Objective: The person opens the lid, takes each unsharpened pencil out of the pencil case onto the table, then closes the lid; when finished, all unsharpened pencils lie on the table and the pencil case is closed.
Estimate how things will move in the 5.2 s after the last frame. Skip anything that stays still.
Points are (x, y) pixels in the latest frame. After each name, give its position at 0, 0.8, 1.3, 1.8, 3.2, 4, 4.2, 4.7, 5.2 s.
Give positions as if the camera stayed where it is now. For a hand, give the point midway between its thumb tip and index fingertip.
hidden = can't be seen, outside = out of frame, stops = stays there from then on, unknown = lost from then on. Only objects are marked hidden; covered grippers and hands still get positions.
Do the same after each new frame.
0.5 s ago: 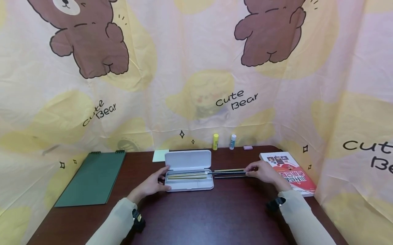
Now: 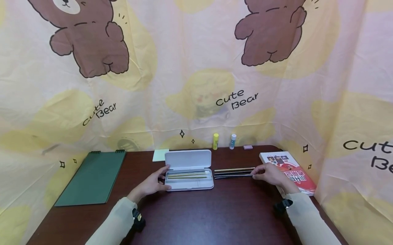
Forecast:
right hand: (256, 176) (257, 177) (256, 177) (254, 175) (213, 174) (207, 179) (207, 179) (207, 179) (210, 177)

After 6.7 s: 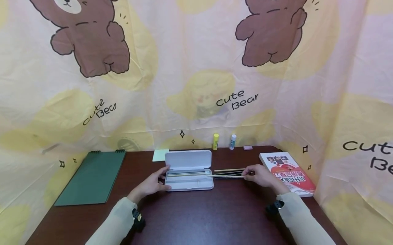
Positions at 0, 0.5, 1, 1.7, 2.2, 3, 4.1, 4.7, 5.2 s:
yellow pencil: (225, 176) (234, 178) (236, 180) stops
right hand: (247, 177) (254, 178) (255, 179) (250, 176) (237, 172) (213, 174) (207, 179) stops

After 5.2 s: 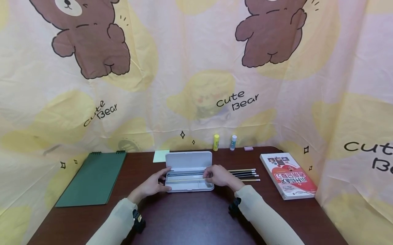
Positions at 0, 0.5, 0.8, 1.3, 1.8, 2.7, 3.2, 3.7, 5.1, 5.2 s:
yellow pencil: (187, 180) (187, 179) (191, 179) (203, 175) (220, 175) (235, 182) stops
right hand: (208, 181) (209, 179) (213, 177) (225, 175) (241, 175) (256, 181) (257, 182) (254, 179) (216, 175) (214, 176)

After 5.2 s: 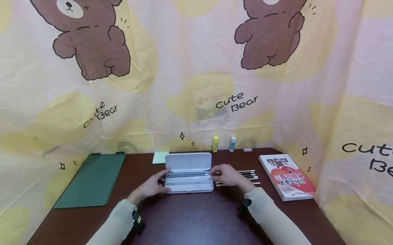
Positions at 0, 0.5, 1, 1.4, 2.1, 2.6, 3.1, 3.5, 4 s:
teal pencil: (187, 175) (187, 175) (187, 175) (187, 177) (186, 180) (196, 179) (210, 175) (222, 176) (231, 180)
right hand: (214, 177) (208, 182) (207, 183) (206, 181) (207, 181) (218, 178) (232, 176) (243, 176) (252, 180)

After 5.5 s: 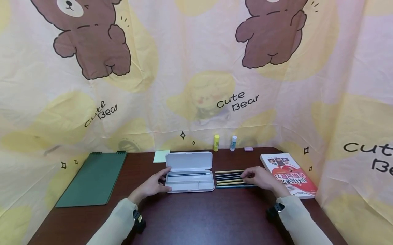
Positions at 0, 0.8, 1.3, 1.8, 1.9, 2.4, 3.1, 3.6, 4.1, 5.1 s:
dark blue pencil: (189, 175) (189, 175) (189, 175) (188, 179) (188, 179) (187, 182) (188, 180) (188, 179) (195, 178) (224, 179)
right hand: (245, 179) (217, 175) (209, 176) (208, 180) (208, 181) (208, 182) (209, 182) (209, 180) (216, 177) (246, 178)

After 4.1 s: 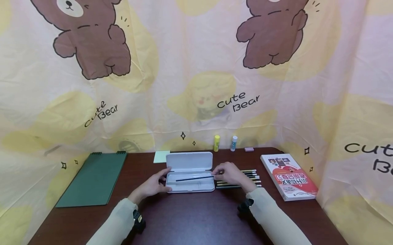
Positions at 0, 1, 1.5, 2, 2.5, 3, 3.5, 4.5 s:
dark blue pencil: (196, 178) (224, 180) (235, 186) (238, 188) stops
right hand: (216, 177) (246, 179) (257, 185) (259, 188) (258, 186) (250, 180) (236, 173) (216, 161)

